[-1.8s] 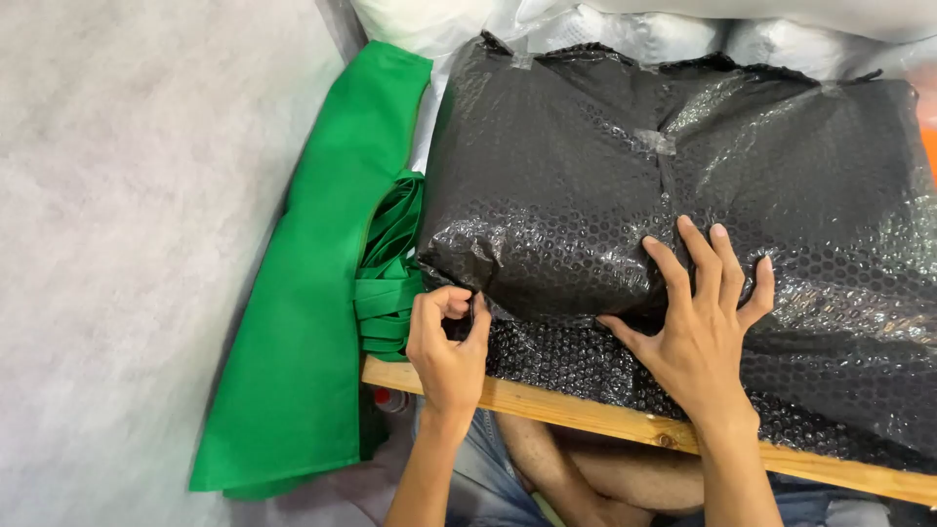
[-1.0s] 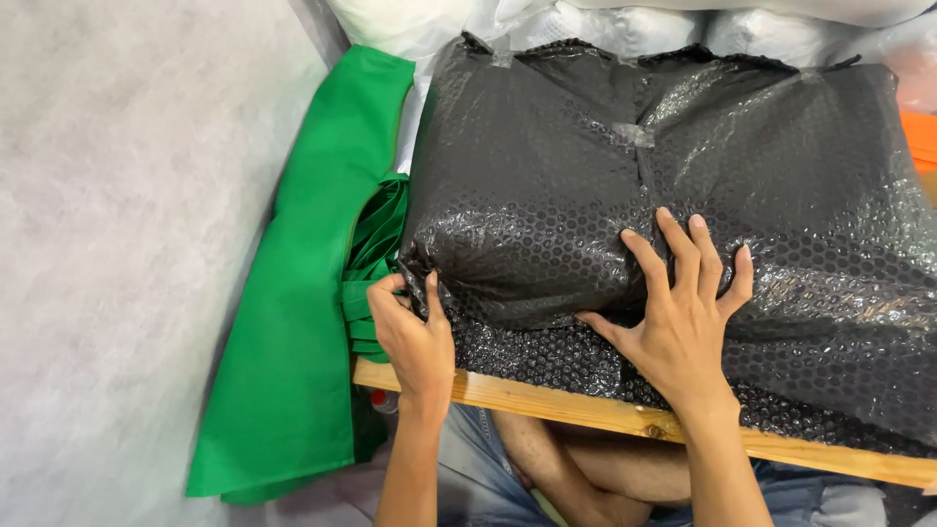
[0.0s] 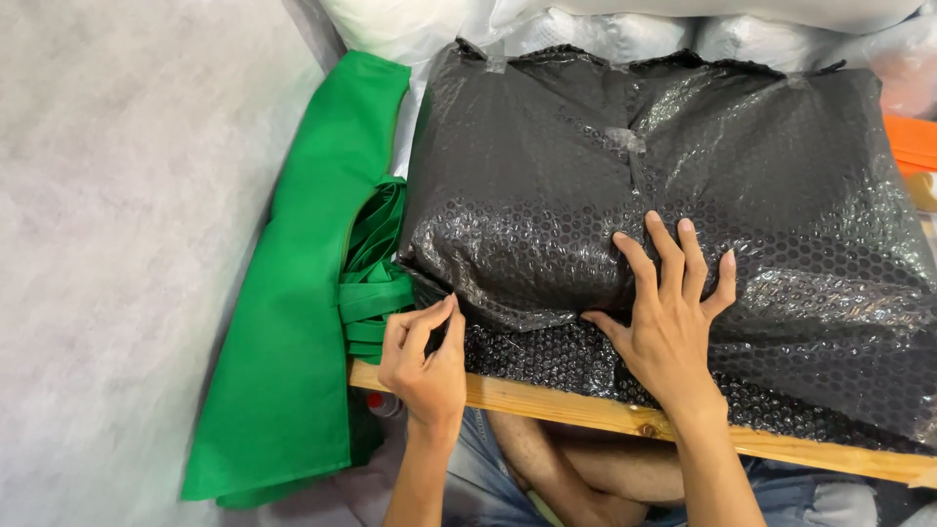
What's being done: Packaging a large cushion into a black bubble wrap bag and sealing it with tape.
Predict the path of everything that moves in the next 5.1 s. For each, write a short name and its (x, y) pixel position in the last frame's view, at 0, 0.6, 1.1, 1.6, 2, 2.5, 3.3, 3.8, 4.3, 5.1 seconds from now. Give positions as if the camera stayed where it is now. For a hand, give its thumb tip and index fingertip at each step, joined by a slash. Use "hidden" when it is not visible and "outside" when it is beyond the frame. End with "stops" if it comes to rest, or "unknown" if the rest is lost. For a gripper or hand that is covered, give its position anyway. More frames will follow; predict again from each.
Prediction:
left hand: (453, 297)/(450, 304) (473, 290)/(460, 291) (470, 301)/(476, 279) (411, 333)/(453, 321) (448, 316)/(440, 320) (443, 288)/(436, 294) (450, 268)/(436, 263) (448, 263)/(439, 267) (449, 255)/(443, 258) (463, 267)/(461, 250)
right hand: (587, 311)/(622, 239) (588, 314)/(622, 240) (587, 314)/(621, 240) (585, 313)/(617, 237) (586, 314)/(619, 236) (575, 325)/(611, 298) (595, 300)/(620, 304) (593, 289)/(627, 297) (591, 297)/(617, 319) (596, 294)/(624, 319)

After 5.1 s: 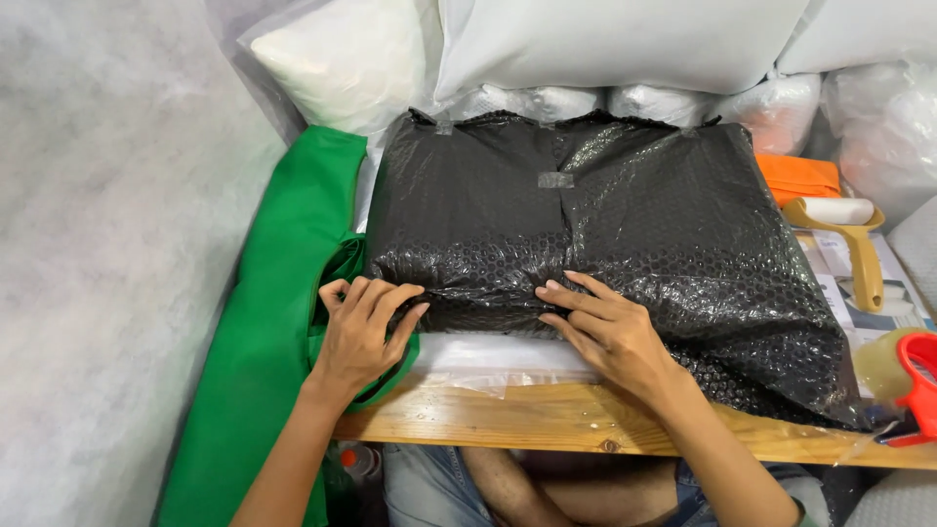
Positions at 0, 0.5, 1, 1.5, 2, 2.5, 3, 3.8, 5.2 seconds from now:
left hand: (423, 304)/(419, 289) (449, 305)/(450, 309) (451, 295)/(450, 293) (453, 290)/(460, 291) (437, 290)/(439, 288) (422, 283)/(407, 289) (414, 284)/(407, 261) (429, 296)/(405, 261) unknown
right hand: (540, 316)/(567, 337) (538, 309)/(562, 328) (547, 312)/(554, 308) (479, 301)/(484, 300) (476, 295)/(478, 296) (472, 296)/(474, 295) (475, 296)/(493, 290) (484, 294)/(499, 292) outside

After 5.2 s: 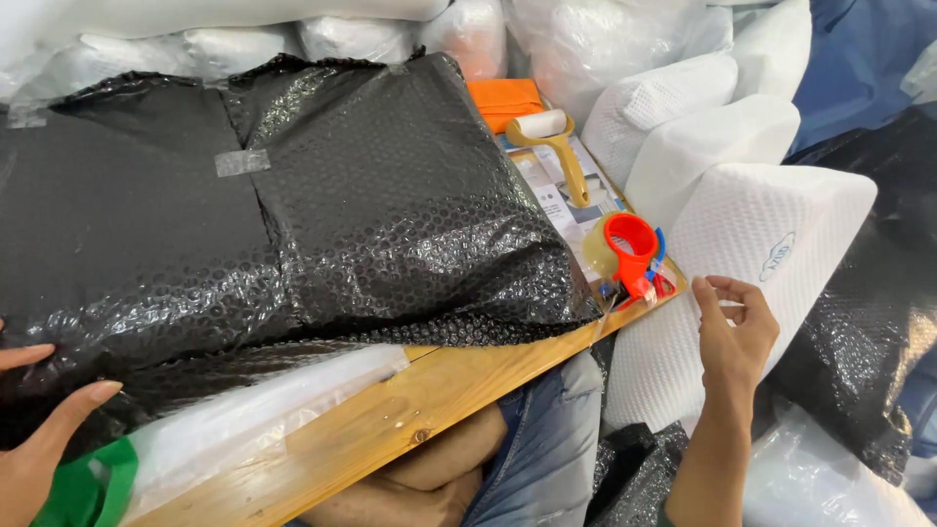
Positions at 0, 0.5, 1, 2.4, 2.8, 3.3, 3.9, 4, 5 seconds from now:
black bubble-wrapped cushion package: hidden hidden (264, 218) (169, 280) (186, 272) (180, 276) (210, 255) (238, 244) (302, 220)
short strip of clear tape: hidden (659, 290) (672, 263) (92, 385) (110, 376) (103, 390) stops
right hand: (701, 279)/(705, 283) (677, 270)/(666, 282) (695, 252)/(697, 261) (62, 403)/(64, 403) (84, 394)/(60, 378) (52, 404)/(49, 343) (43, 340)/(46, 303) (170, 399)/(169, 363) (616, 317)/(613, 304)

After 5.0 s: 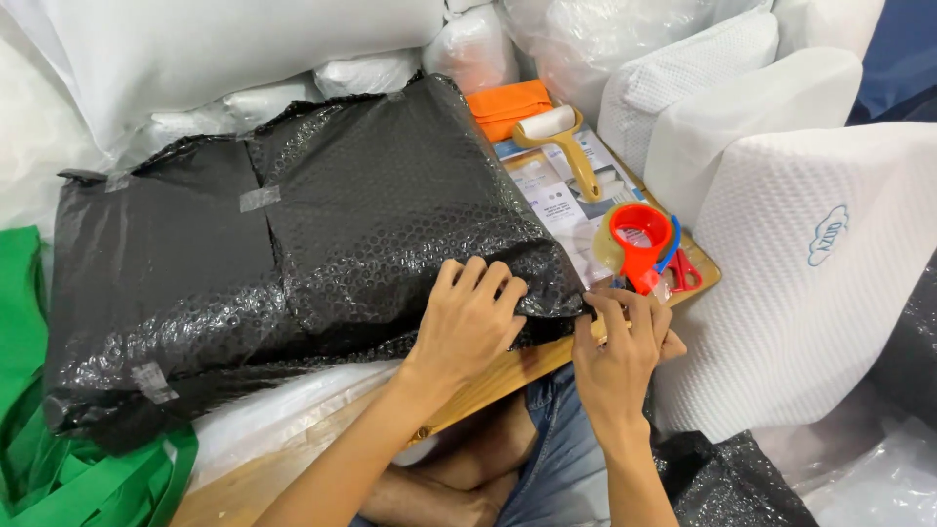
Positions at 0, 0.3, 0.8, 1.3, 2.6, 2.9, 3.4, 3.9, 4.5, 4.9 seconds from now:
left hand: (516, 302)/(515, 290) (505, 304)/(505, 274) (503, 288)/(503, 273) (507, 298)/(508, 282) (498, 278)/(499, 290) (492, 283)/(493, 300) (494, 288)/(494, 304) (501, 297)/(534, 270) (484, 311)/(484, 313) (492, 297)/(505, 282)
right hand: (595, 313)/(583, 300) (563, 310)/(564, 291) (539, 294)/(558, 269) (526, 293)/(527, 292) (542, 301)/(529, 308) (540, 320)/(547, 286) (539, 315)/(546, 295) (569, 325)/(564, 316) (522, 317)/(515, 310) (538, 322)/(535, 321)

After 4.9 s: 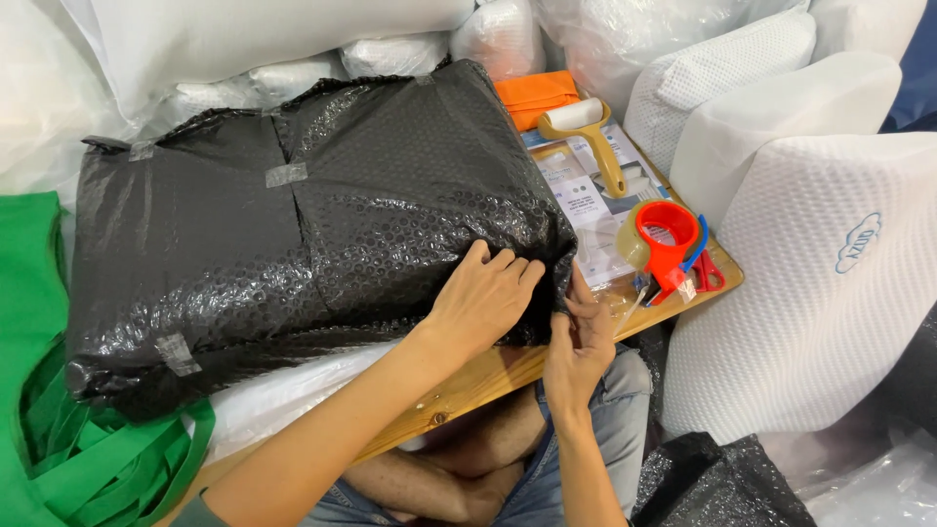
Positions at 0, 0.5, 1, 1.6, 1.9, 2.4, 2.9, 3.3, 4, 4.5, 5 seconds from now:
left hand: (517, 285)/(531, 270) (534, 287)/(575, 261) (522, 300)/(551, 273) (512, 307)/(504, 312) (507, 338)/(496, 321) (496, 321)/(491, 322) (517, 325)/(503, 307) (524, 319)/(530, 287) (579, 280)/(585, 282) (492, 324)/(498, 296) (466, 286)/(459, 286)
right hand: (565, 311)/(562, 310) (585, 318)/(594, 294) (588, 305)/(587, 288) (538, 304)/(535, 281) (528, 297)/(536, 266) (517, 286)/(519, 275) (569, 281)/(560, 254) (562, 269)/(556, 253) (597, 269)/(572, 252) (574, 278)/(570, 257) (574, 267)/(564, 249)

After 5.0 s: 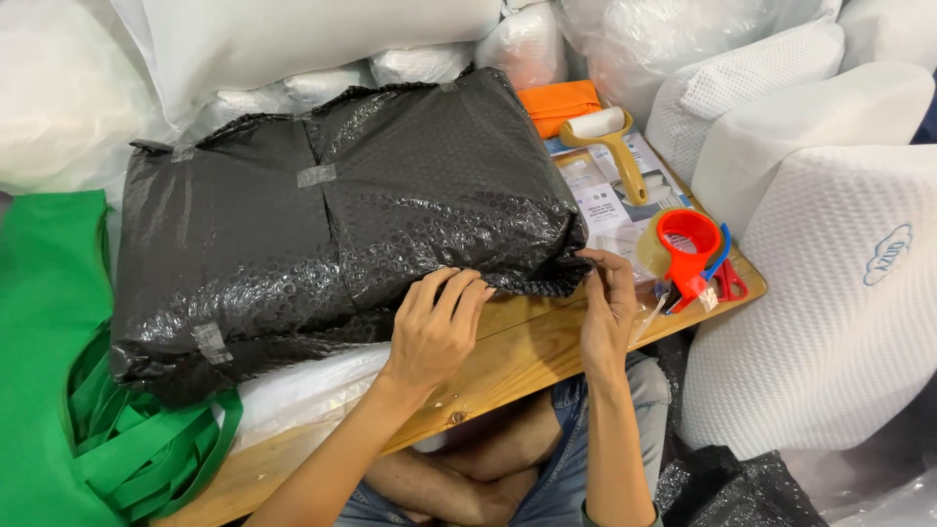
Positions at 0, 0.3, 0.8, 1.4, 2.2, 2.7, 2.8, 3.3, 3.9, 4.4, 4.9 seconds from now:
left hand: (488, 287)/(482, 286) (482, 276)/(473, 275) (502, 270)/(503, 268) (502, 269)/(498, 268) (484, 273)/(463, 278) (484, 260)/(466, 269) (484, 261)/(467, 268) (485, 257)/(458, 258) (535, 269)/(550, 253) (524, 265)/(539, 234) (519, 267)/(537, 234)
right hand: (595, 272)/(585, 254) (599, 262)/(593, 251) (596, 259)/(593, 249) (581, 248)/(567, 238) (590, 226)/(579, 218) (576, 233)/(565, 228) (579, 226)/(570, 230) (565, 210)/(565, 221) (568, 205)/(591, 217) (583, 218)/(586, 221) (546, 250)/(564, 218)

